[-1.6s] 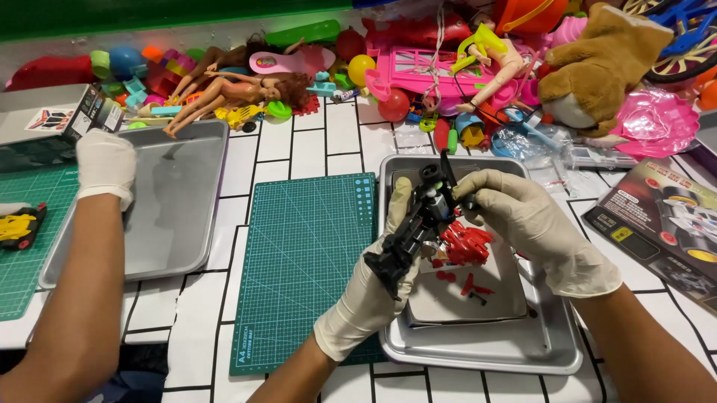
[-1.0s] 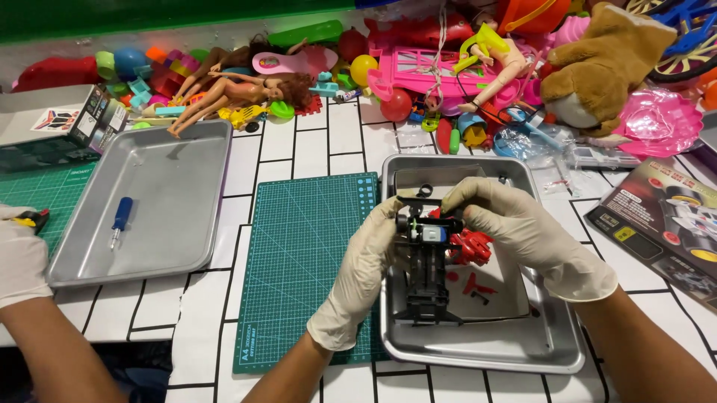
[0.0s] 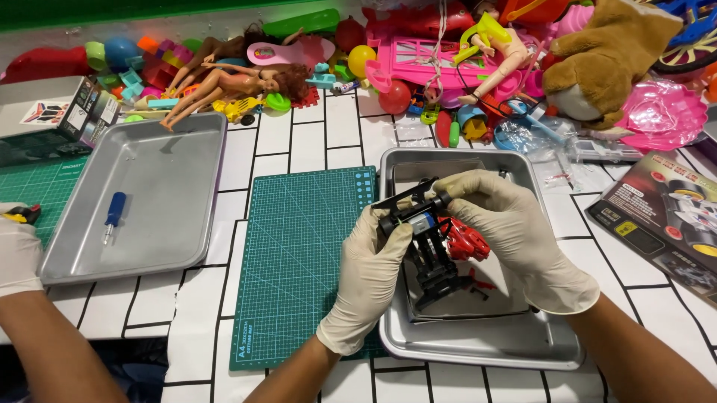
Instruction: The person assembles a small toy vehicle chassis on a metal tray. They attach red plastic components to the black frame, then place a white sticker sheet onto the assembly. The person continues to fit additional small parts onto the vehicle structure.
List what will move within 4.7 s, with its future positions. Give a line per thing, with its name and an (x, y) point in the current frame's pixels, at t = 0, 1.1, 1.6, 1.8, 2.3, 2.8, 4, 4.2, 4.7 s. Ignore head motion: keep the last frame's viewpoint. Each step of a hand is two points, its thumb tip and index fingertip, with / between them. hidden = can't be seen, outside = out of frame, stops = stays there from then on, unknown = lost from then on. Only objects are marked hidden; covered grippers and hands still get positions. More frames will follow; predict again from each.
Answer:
black toy car chassis: (423, 244) (422, 237) (401, 204) (401, 204) (413, 215) (417, 221) stops
left hand: (411, 219)/(405, 200) (413, 216)/(402, 194) (392, 219)/(376, 183) (390, 219)/(386, 187) (397, 218)/(398, 197) (401, 220)/(398, 203) (407, 222)/(403, 212) stops
right hand: (444, 201)/(445, 196) (428, 224)/(438, 177) (394, 248)/(418, 160) (403, 248)/(415, 157) (427, 250)/(405, 173) (408, 258)/(413, 172) (409, 249)/(414, 173) (414, 250)/(408, 176) (414, 256)/(407, 182)

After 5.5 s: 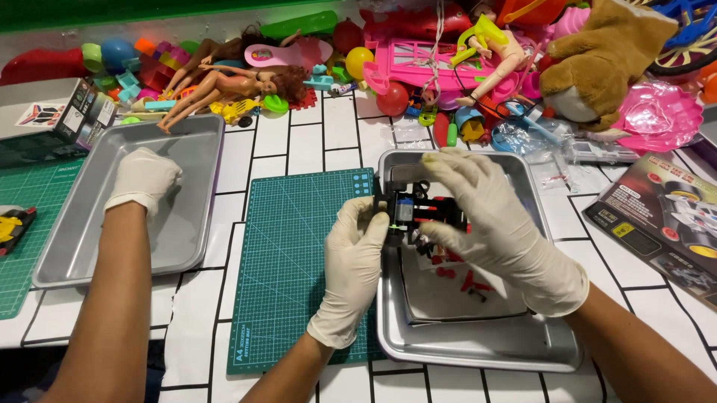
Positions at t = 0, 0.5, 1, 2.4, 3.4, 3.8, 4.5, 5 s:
black toy car chassis: (417, 215) (397, 209) (403, 205) (425, 208) (448, 241) (439, 243) (400, 204) (403, 206)
left hand: (388, 210)/(386, 204) (345, 194)/(346, 186) (358, 201)/(356, 182) (388, 214)/(372, 179) (428, 245)/(427, 211) (433, 249)/(428, 211) (396, 215)/(381, 190) (397, 218)/(384, 192)
right hand: (415, 231)/(424, 163) (444, 209)/(434, 203) (447, 200)/(442, 200) (469, 193)/(460, 182) (461, 198)/(462, 179) (455, 200)/(453, 179) (438, 234)/(433, 185) (432, 242)/(425, 181)

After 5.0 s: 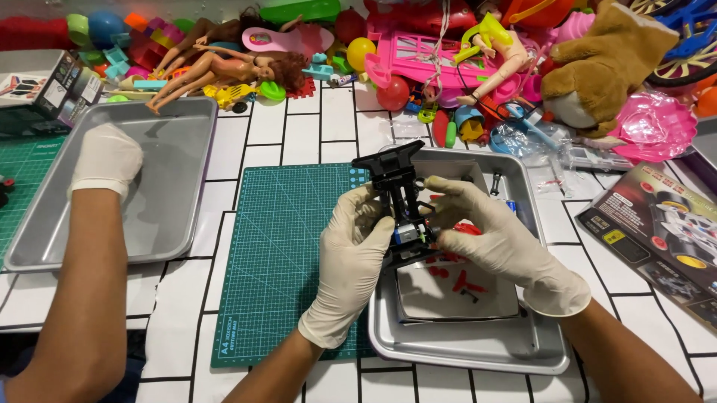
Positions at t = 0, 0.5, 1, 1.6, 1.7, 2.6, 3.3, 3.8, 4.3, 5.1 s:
black toy car chassis: (400, 204) (389, 207) (381, 203) (388, 211) stops
red toy car body shell: (462, 234) (462, 234) (444, 219) (463, 192) (463, 197) (443, 178) stops
small red T-shaped part: (466, 283) (466, 283) (466, 283) (466, 283) (466, 283) (466, 283) (463, 268) (461, 258) stops
left hand: (394, 216)/(382, 189) (393, 214)/(388, 192) (384, 211)/(381, 190) (384, 216)/(385, 195) (383, 208)/(386, 193) (375, 212)/(380, 197) (378, 213)/(385, 196) (384, 214)/(387, 197) stops
right hand: (428, 242)/(423, 180) (443, 217)/(434, 184) (450, 249)/(440, 208) (497, 208)/(469, 187) (494, 210)/(465, 203) (447, 208)/(449, 198) (468, 266)/(472, 260) (474, 253)/(465, 250) (450, 266)/(452, 258) (448, 234)/(435, 225)

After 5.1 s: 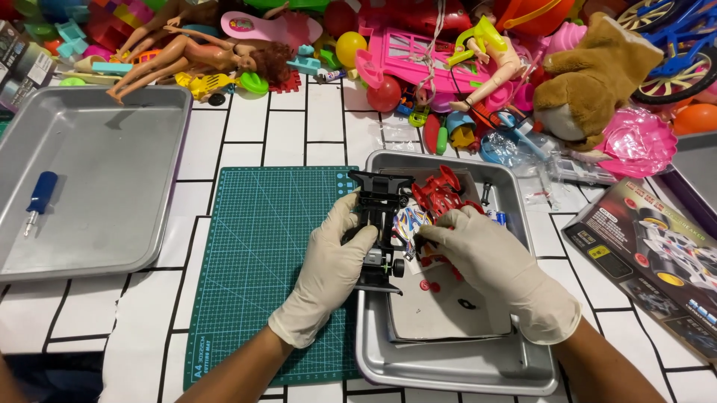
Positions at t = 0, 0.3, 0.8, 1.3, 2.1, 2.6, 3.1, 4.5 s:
red toy car body shell: (443, 196) (443, 196) (443, 196) (443, 196) (444, 209) (459, 210) (451, 252) (476, 231)
small red T-shaped part: (454, 270) hidden hidden hidden (452, 303) stops
right hand: (439, 247)/(427, 237) (433, 256)/(436, 248) (437, 252)/(433, 247) (422, 265)/(414, 239) (445, 240)/(454, 188) (469, 216)/(463, 194) (454, 229)/(459, 223) (501, 201)/(486, 188)

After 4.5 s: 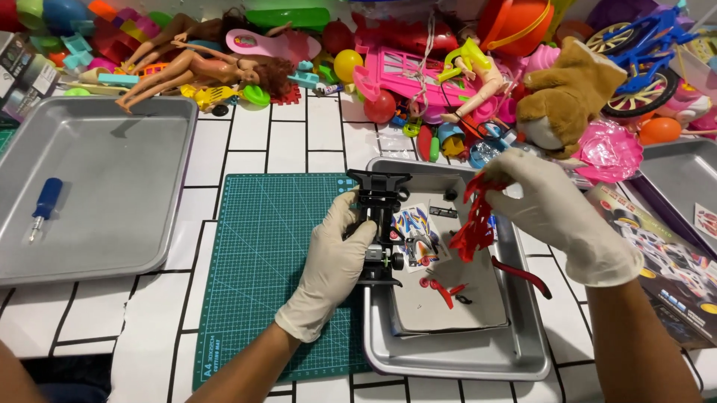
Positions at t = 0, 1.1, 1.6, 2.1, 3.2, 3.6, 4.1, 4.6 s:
red toy car body shell: (475, 221) (442, 250) (439, 241) (440, 232) (457, 222) (455, 223) (454, 225) (448, 221)
right hand: (492, 200)/(478, 189) (426, 227)/(424, 219) (441, 241)/(427, 233) (453, 238)/(442, 227) (482, 237)/(466, 220) (483, 237)/(455, 218) (480, 234)/(449, 217) (470, 236)/(446, 211)

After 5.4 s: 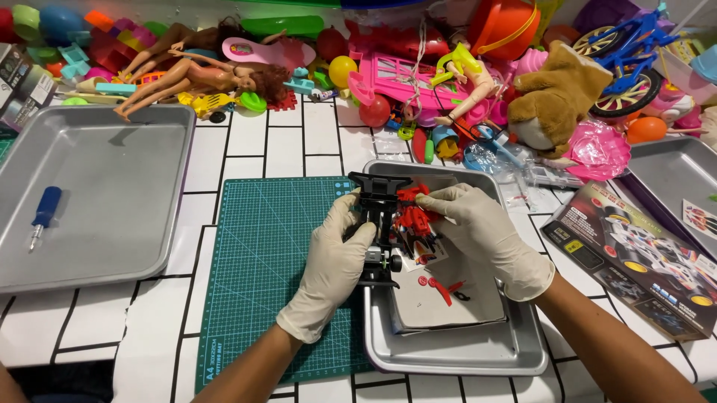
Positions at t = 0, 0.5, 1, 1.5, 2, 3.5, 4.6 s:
right hand: (434, 224)/(417, 202) (444, 237)/(416, 207) (435, 243)/(412, 208) (424, 245)/(400, 209) (425, 246)/(406, 211) (418, 245)/(399, 216) (429, 237)/(417, 209)

